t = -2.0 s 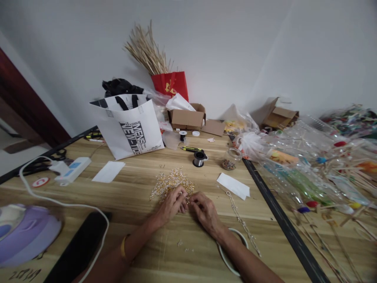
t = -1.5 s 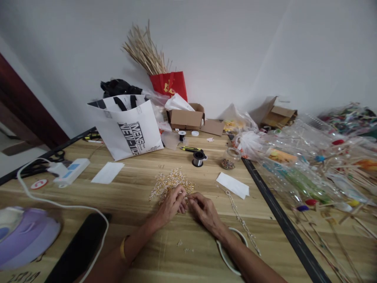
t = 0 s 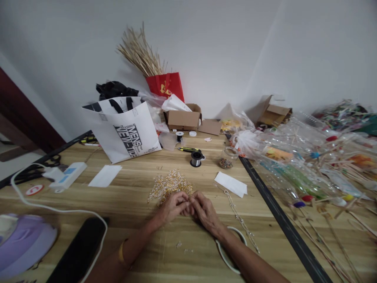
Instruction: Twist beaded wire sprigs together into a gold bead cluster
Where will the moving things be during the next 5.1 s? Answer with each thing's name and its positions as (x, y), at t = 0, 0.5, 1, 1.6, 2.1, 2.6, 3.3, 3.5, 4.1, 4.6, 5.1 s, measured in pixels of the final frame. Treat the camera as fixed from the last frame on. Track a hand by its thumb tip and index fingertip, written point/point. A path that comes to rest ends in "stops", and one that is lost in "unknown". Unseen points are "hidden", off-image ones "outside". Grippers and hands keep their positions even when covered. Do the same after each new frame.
left hand: (192, 204)/(189, 205) (192, 205)/(189, 205) (192, 205)/(187, 205) (190, 200)/(188, 209) (191, 203)/(188, 207) (192, 208)/(189, 206) (189, 204)/(186, 205) (190, 203)/(186, 206) (191, 210)/(189, 212) stops
right hand: (191, 199)/(192, 206) (191, 199)/(192, 205) (191, 200)/(191, 206) (191, 201)/(188, 206) (191, 200)/(191, 205) (190, 201)/(191, 206) (193, 198)/(190, 200) (194, 196)/(192, 196) (192, 201)/(190, 201) (197, 198)/(194, 193) (192, 198)/(190, 203)

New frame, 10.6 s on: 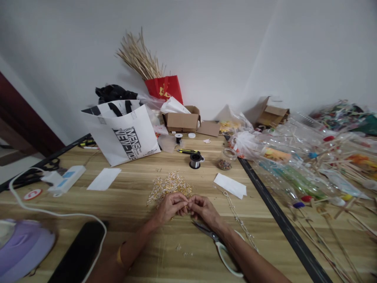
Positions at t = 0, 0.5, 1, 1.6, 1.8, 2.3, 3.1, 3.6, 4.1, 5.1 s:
left hand: (190, 204)/(188, 205) (190, 203)/(187, 204) (189, 201)/(186, 203) (189, 199)/(186, 204) (188, 198)/(185, 203) (184, 195)/(182, 200) (189, 204)/(188, 205) (190, 207)/(187, 207) (189, 204)/(185, 206) (190, 205)/(188, 208)
right hand: (187, 204)/(189, 208) (189, 202)/(189, 206) (190, 199)/(191, 203) (193, 198)/(194, 202) (194, 197)/(194, 202) (191, 199)/(192, 205) (193, 198)/(193, 202) (192, 197)/(192, 202) (194, 195)/(193, 198) (189, 203)/(189, 206)

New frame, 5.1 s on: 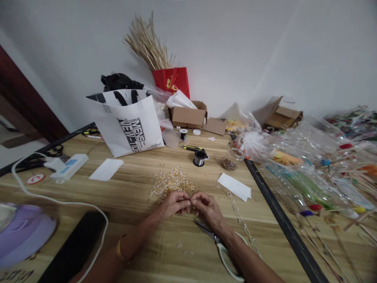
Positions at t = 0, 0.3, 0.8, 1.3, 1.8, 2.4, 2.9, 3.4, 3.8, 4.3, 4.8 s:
gold beaded wire strand: (189, 208) (187, 209) (183, 210) (182, 210) (186, 213) (184, 217) (177, 219) (175, 220) (175, 220) (175, 221) (184, 214)
left hand: (193, 203)/(191, 206) (191, 203)/(191, 207) (188, 197)/(186, 203) (188, 193)/(188, 202) (185, 215)/(186, 217) (181, 223)/(182, 226) (179, 213)/(180, 216) (180, 203)/(181, 206) (180, 206)/(183, 207) (180, 206)/(183, 207) (185, 211)/(190, 207)

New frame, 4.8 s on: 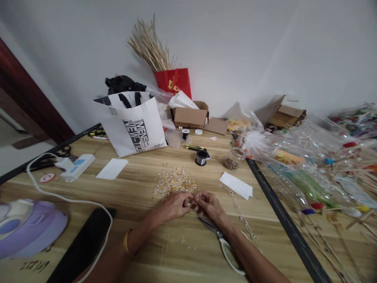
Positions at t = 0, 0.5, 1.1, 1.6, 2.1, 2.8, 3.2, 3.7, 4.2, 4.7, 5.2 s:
left hand: (188, 208)/(193, 205) (192, 206)/(194, 203) (191, 210)/(197, 196) (190, 205)/(192, 205) (189, 199)/(191, 203) (191, 200)/(193, 203) (189, 199)/(192, 202) (189, 200)/(192, 203) (185, 187)/(186, 181) (193, 198)/(193, 202) (192, 197)/(192, 200)

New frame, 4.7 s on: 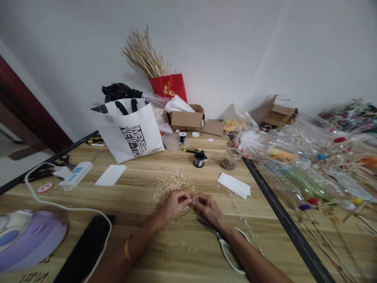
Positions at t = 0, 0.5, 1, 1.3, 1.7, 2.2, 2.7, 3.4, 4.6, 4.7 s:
gold beaded wire strand: (180, 216) (179, 217) (178, 214) (178, 213) (186, 211) (185, 216) (186, 218) (180, 222) (177, 223) (177, 222)
left hand: (191, 200)/(191, 204) (190, 200)/(190, 202) (182, 193)/(181, 195) (175, 202)/(178, 205) (178, 213)/(179, 217) (174, 224)/(174, 229) (184, 212)/(188, 213) (182, 208)/(188, 203) (172, 183)/(172, 187) (165, 179)/(165, 181)

